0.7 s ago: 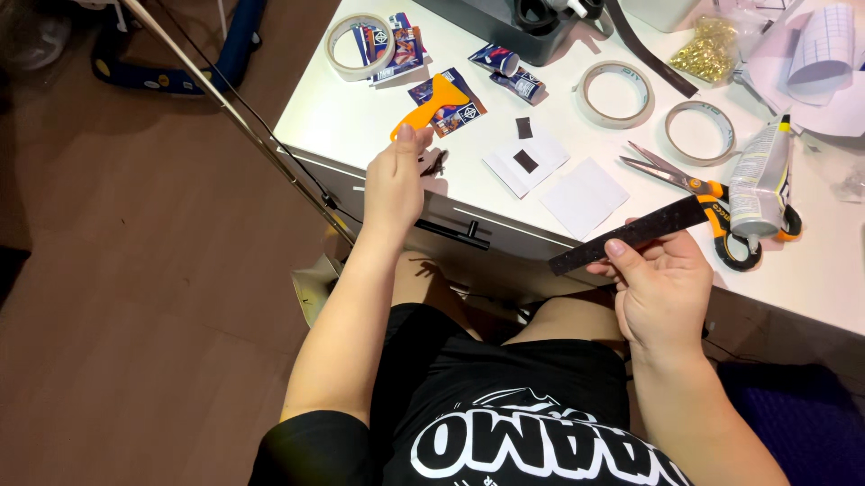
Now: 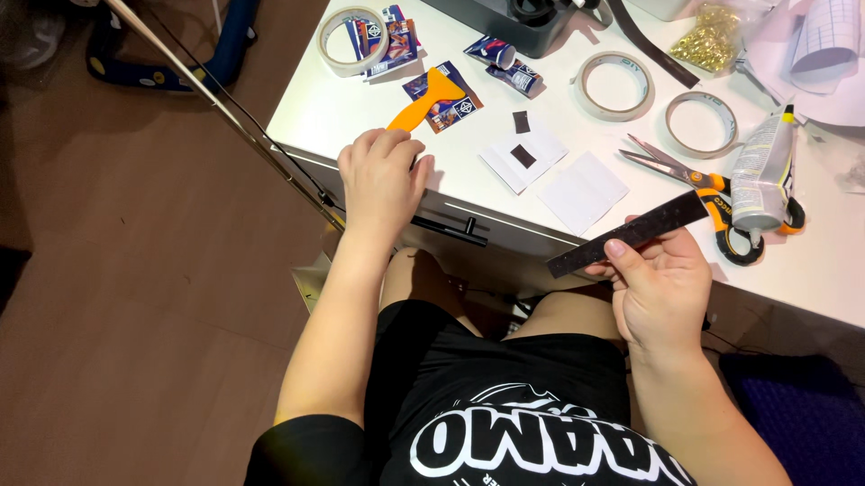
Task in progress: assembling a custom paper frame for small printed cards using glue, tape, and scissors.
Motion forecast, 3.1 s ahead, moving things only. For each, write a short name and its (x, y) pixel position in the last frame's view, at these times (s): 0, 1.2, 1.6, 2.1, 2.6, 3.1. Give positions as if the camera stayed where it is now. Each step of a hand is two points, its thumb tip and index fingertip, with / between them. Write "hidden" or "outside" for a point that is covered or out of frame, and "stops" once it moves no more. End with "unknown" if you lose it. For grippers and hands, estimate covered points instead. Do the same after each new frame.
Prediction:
long black magnetic strip: (629, 234) (551, 252) (559, 258) (559, 251) (602, 256) (556, 242)
left hand: (426, 162)/(422, 159) (547, 303)/(552, 264) (552, 303)/(551, 262) (558, 303)/(548, 264) (557, 294)/(556, 269) (518, 272)/(519, 263)
right hand: (609, 244)/(632, 225) (557, 300)/(567, 290) (566, 290)/(567, 269) (568, 279)/(572, 287) (573, 281)/(588, 282) (685, 216)/(685, 208)

